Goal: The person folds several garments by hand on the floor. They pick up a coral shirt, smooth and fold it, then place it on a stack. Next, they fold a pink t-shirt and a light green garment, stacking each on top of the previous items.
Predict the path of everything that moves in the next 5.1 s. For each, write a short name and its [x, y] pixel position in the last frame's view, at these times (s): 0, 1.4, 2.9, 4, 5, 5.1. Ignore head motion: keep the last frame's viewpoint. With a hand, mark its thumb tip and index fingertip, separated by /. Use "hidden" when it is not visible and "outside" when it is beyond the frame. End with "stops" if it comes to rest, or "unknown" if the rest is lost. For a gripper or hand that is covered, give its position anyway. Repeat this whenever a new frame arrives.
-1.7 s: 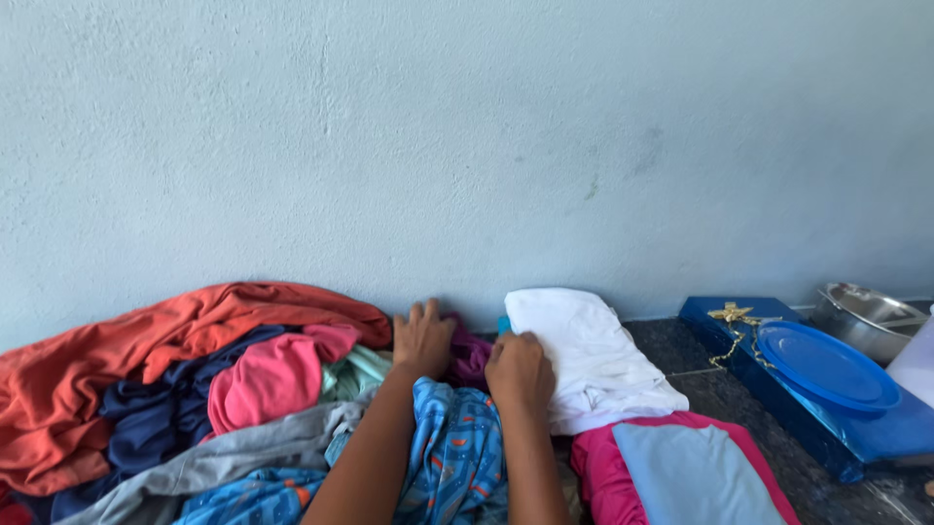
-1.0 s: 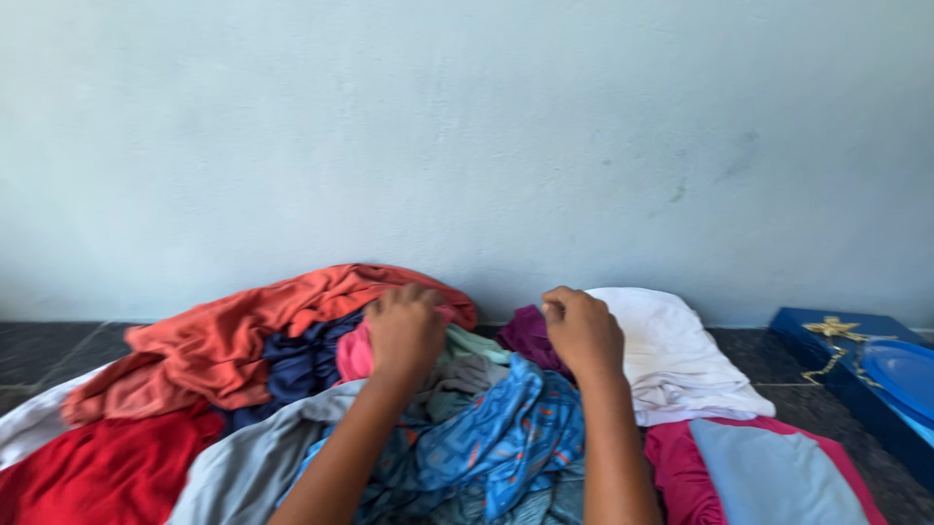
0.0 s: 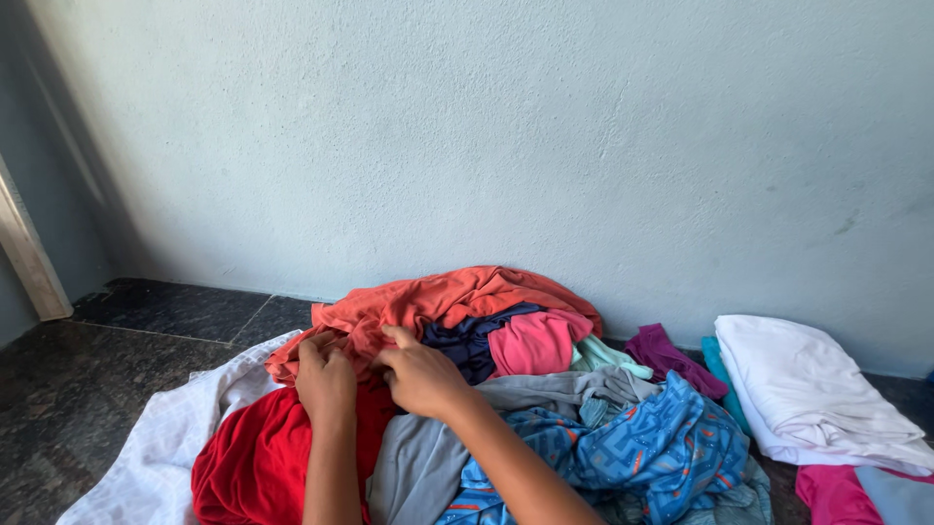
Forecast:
coral shirt: [416, 303] [405, 344] [472, 372] [477, 375] [480, 347] [480, 345]
left hand: [333, 350]/[332, 337] [538, 340]/[518, 306] [472, 323]/[472, 306] [476, 322]/[480, 273] [410, 366]/[411, 354] [405, 348]/[405, 340]
right hand: [395, 375]/[381, 369] [558, 293]/[543, 272] [543, 354]/[550, 284] [513, 325]/[531, 314] [574, 278]/[561, 262] [581, 275]/[568, 261]

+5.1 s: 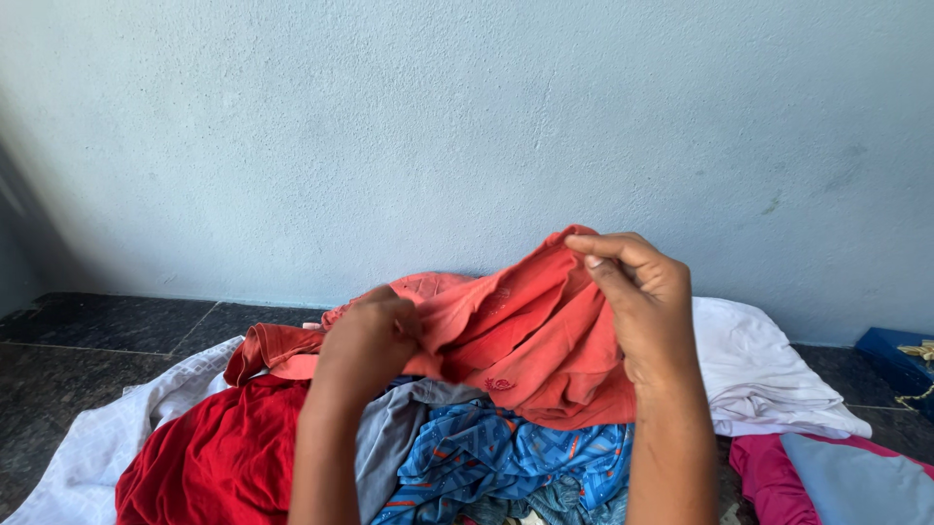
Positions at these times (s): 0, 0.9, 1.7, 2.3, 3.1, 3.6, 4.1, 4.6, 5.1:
coral shirt: [489, 332] [494, 323] [529, 317] [503, 382] [478, 360] [498, 359] [487, 360] [493, 356] [498, 377]
left hand: [412, 334]/[412, 326] [433, 274]/[441, 249] [513, 299]/[499, 221] [500, 323]/[501, 297] [432, 272]/[425, 247] [408, 274]/[399, 239] [414, 267]/[412, 240] [404, 282]/[398, 238] [487, 335]/[487, 316]
right hand: [588, 258]/[575, 244] [569, 273]/[561, 237] [593, 258]/[601, 181] [526, 321]/[509, 284] [507, 356]/[522, 331] [542, 339]/[559, 338] [553, 358]/[568, 351] [527, 314]/[536, 311] [513, 325]/[514, 318]

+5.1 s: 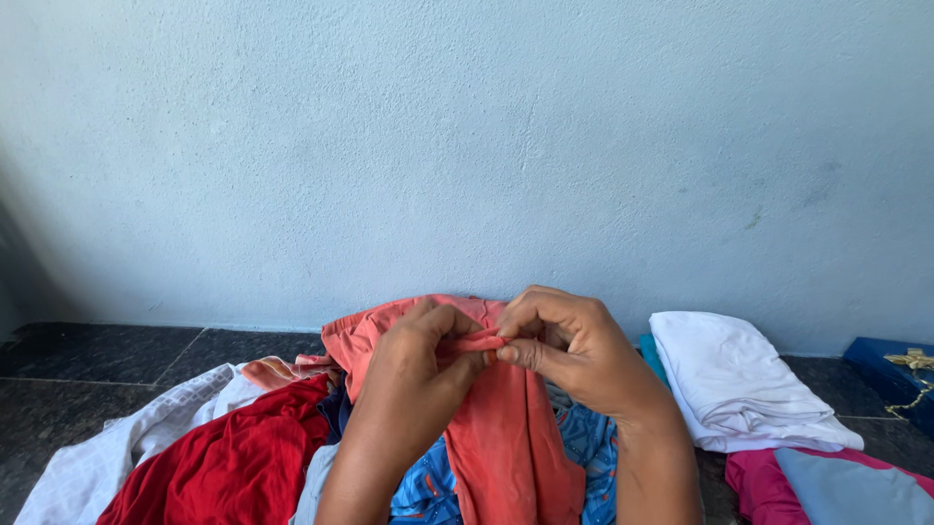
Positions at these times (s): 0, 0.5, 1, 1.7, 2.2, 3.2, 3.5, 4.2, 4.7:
coral shirt: [489, 401] [459, 366] [433, 363] [401, 361] [412, 363] [452, 337] [455, 341] [463, 333] [383, 299]
left hand: [477, 358]/[477, 339] [440, 313]/[445, 290] [393, 293]/[392, 266] [379, 301]/[381, 281] [318, 290]/[314, 269] [388, 326]/[376, 308] [383, 331]/[378, 313] [443, 422]/[446, 399] [337, 286]/[370, 284]
right hand: [503, 348]/[504, 341] [487, 429]/[479, 399] [464, 443]/[431, 370] [416, 435]/[414, 404] [503, 385]/[530, 377] [603, 281]/[610, 277] [601, 278]/[621, 252] [539, 282]/[526, 248] [504, 314]/[495, 303]

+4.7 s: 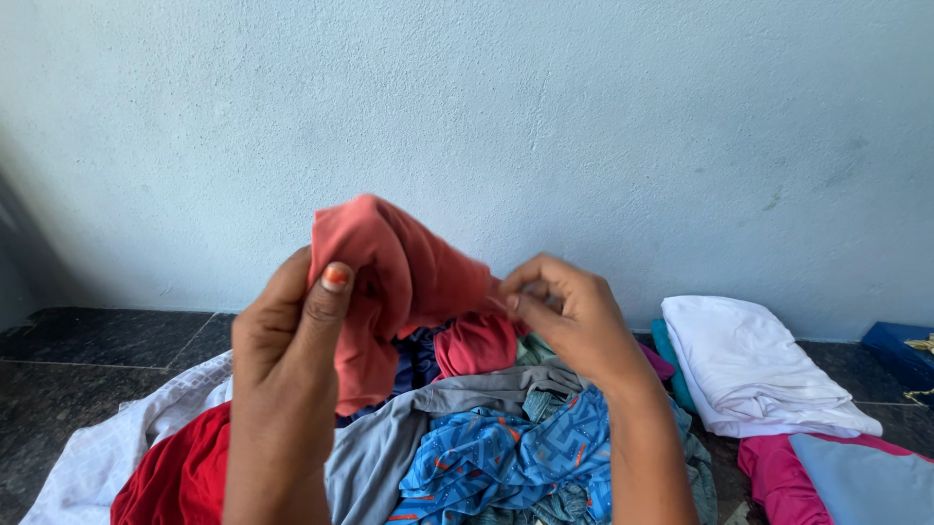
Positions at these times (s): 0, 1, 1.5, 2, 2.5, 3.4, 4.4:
coral shirt: [387, 284] [354, 272] [349, 266] [494, 293] [417, 370] [380, 317] [363, 361]
left hand: [338, 270]/[372, 269] [288, 285]/[295, 233] [287, 289]/[293, 235] [360, 281]/[387, 242] [293, 282]/[236, 262] [352, 269]/[354, 259] [256, 253]/[255, 249]
right hand: [511, 300]/[501, 289] [435, 318]/[421, 297] [446, 303]/[441, 294] [643, 241]/[650, 232] [518, 301]/[522, 274] [519, 303]/[539, 239] [537, 333]/[521, 326]

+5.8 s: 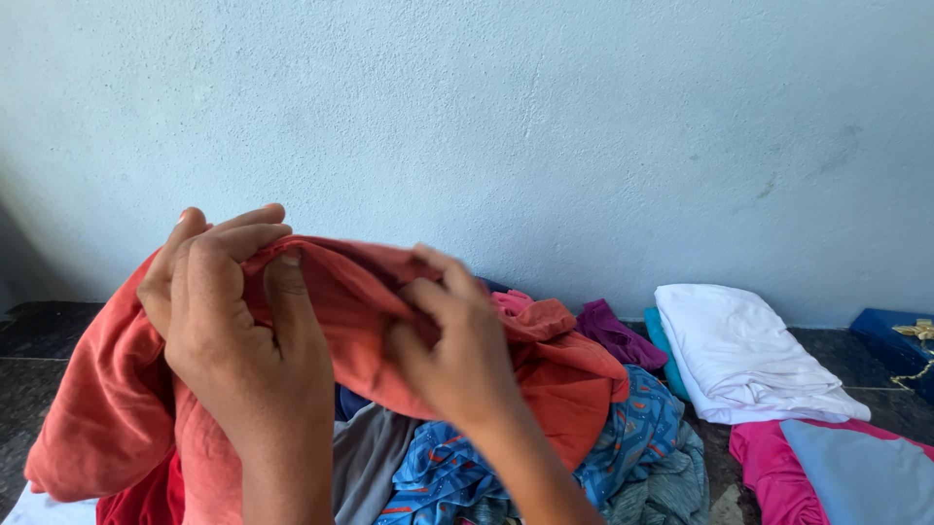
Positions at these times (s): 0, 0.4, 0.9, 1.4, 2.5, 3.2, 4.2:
coral shirt: [358, 335] [378, 337] [398, 323] [460, 386] [421, 352] [376, 308] [380, 322]
left hand: [274, 250]/[279, 252] [293, 252]/[296, 249] [298, 259]/[303, 252] [463, 324]/[465, 277] [412, 265]/[416, 242] [297, 250]/[304, 235] [265, 243]/[275, 230]
right hand: [388, 326]/[399, 298] [477, 288]/[480, 278] [501, 273]/[504, 263] [469, 299]/[465, 298] [438, 344]/[469, 314] [585, 301]/[572, 247] [514, 320]/[524, 277]

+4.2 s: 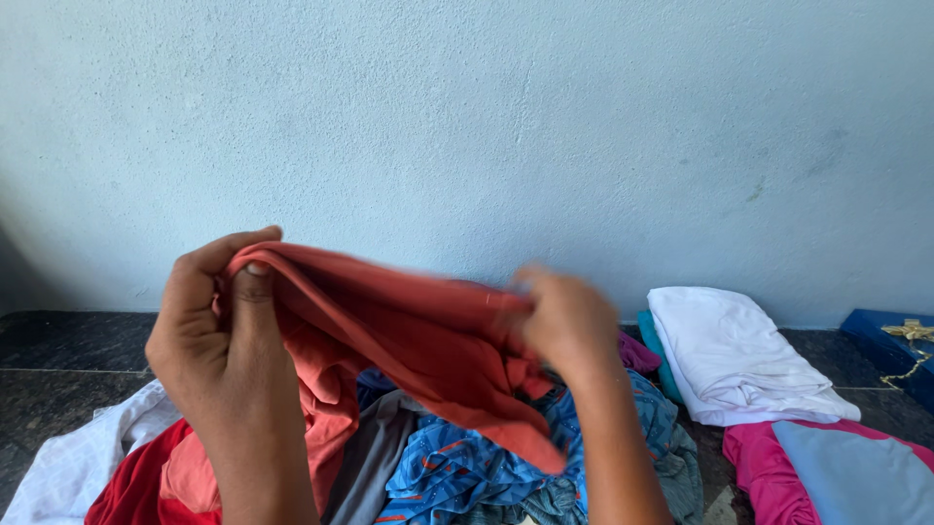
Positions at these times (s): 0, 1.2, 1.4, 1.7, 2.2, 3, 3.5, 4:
coral shirt: [372, 328] [363, 375] [364, 377] [361, 377] [357, 372] [379, 362] [359, 373] [377, 356]
left hand: [254, 252]/[264, 239] [273, 262]/[277, 253] [274, 258]/[279, 252] [268, 258]/[274, 252] [262, 255]/[269, 249] [262, 257]/[271, 255] [255, 253]/[262, 254] [249, 257]/[258, 255]
right hand: [506, 324]/[515, 281] [407, 392]/[418, 380] [407, 392]/[420, 378] [412, 375]/[421, 367] [377, 462]/[403, 395] [446, 334]/[454, 323] [386, 415]/[396, 391] [448, 376]/[463, 365]

